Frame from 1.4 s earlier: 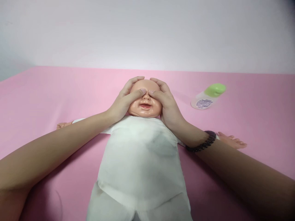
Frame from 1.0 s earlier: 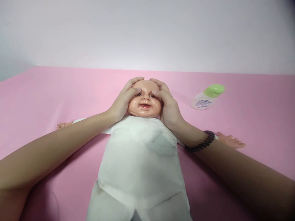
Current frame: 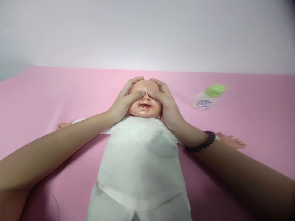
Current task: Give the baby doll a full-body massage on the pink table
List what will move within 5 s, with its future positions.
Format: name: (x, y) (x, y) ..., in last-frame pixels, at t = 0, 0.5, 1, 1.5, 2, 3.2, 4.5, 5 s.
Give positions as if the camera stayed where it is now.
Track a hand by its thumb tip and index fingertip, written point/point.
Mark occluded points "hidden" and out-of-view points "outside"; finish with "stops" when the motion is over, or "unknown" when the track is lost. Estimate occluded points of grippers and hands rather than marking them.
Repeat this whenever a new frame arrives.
left hand: (143, 91)/(144, 80) (140, 91)/(144, 79) (137, 91)/(143, 79) (143, 90)/(144, 79) (142, 90)/(144, 80) (137, 90)/(143, 80) (146, 113)/(142, 77) (146, 116)/(143, 79)
right hand: (149, 92)/(151, 82) (152, 91)/(151, 81) (152, 92)/(152, 82) (150, 91)/(151, 81) (151, 91)/(151, 82) (152, 91)/(152, 81) (142, 119)/(149, 74) (149, 116)/(151, 76)

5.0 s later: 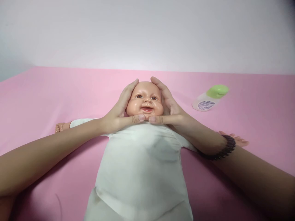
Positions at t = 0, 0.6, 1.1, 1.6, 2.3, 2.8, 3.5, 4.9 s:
left hand: (146, 119)/(144, 80) (148, 119)/(145, 81) (148, 117)/(144, 80) (145, 115)/(143, 81) (143, 117)/(143, 80) (145, 119)/(144, 80) (146, 121)/(144, 81) (140, 114)/(142, 80)
right hand: (150, 118)/(152, 77) (148, 119)/(152, 77) (149, 117)/(152, 77) (150, 114)/(152, 77) (148, 116)/(153, 77) (146, 117)/(152, 76) (148, 116)/(152, 77) (143, 117)/(154, 75)

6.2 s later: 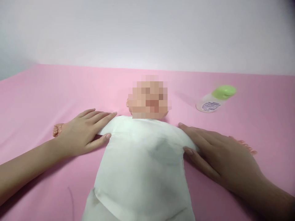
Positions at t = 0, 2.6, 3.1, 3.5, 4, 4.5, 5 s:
baby doll in white suit: (144, 158) (144, 159) (144, 154) (144, 152) (144, 156) stops
baby oil bottle with green cap: (215, 99) (215, 99) (215, 99) (215, 99) (215, 99) (211, 105) (194, 122)
left hand: (110, 135)/(117, 115) (83, 106)/(89, 103) (86, 107)/(88, 103) (88, 107)/(80, 105) (90, 111)/(65, 87) unknown

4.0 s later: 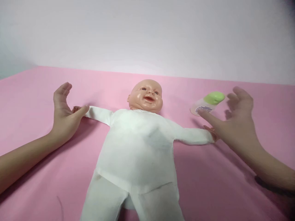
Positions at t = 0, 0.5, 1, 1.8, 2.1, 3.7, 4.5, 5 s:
baby oil bottle with green cap: (206, 104) (199, 104) (184, 117) (184, 115) (195, 111) (208, 109) stops
left hand: (92, 107)/(71, 84) (200, 96)/(227, 89) (169, 96)/(171, 105) (170, 96)/(172, 102) (171, 97)/(181, 104) (131, 198)/(170, 171) (118, 177)/(141, 146) (114, 186)/(146, 156)
right hand: (192, 114)/(230, 88) (191, 100)/(195, 97) (201, 104)/(195, 88) (183, 115)/(179, 96) (192, 106)/(199, 88) unknown

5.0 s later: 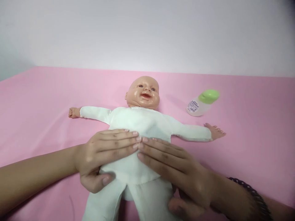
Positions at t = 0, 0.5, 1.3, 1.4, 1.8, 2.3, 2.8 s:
left hand: (114, 178)/(143, 150) (115, 169)/(135, 158) (117, 169)/(139, 147) (119, 168)/(140, 142) (115, 152)/(134, 135) (117, 165)/(141, 139) (114, 166)/(137, 152)

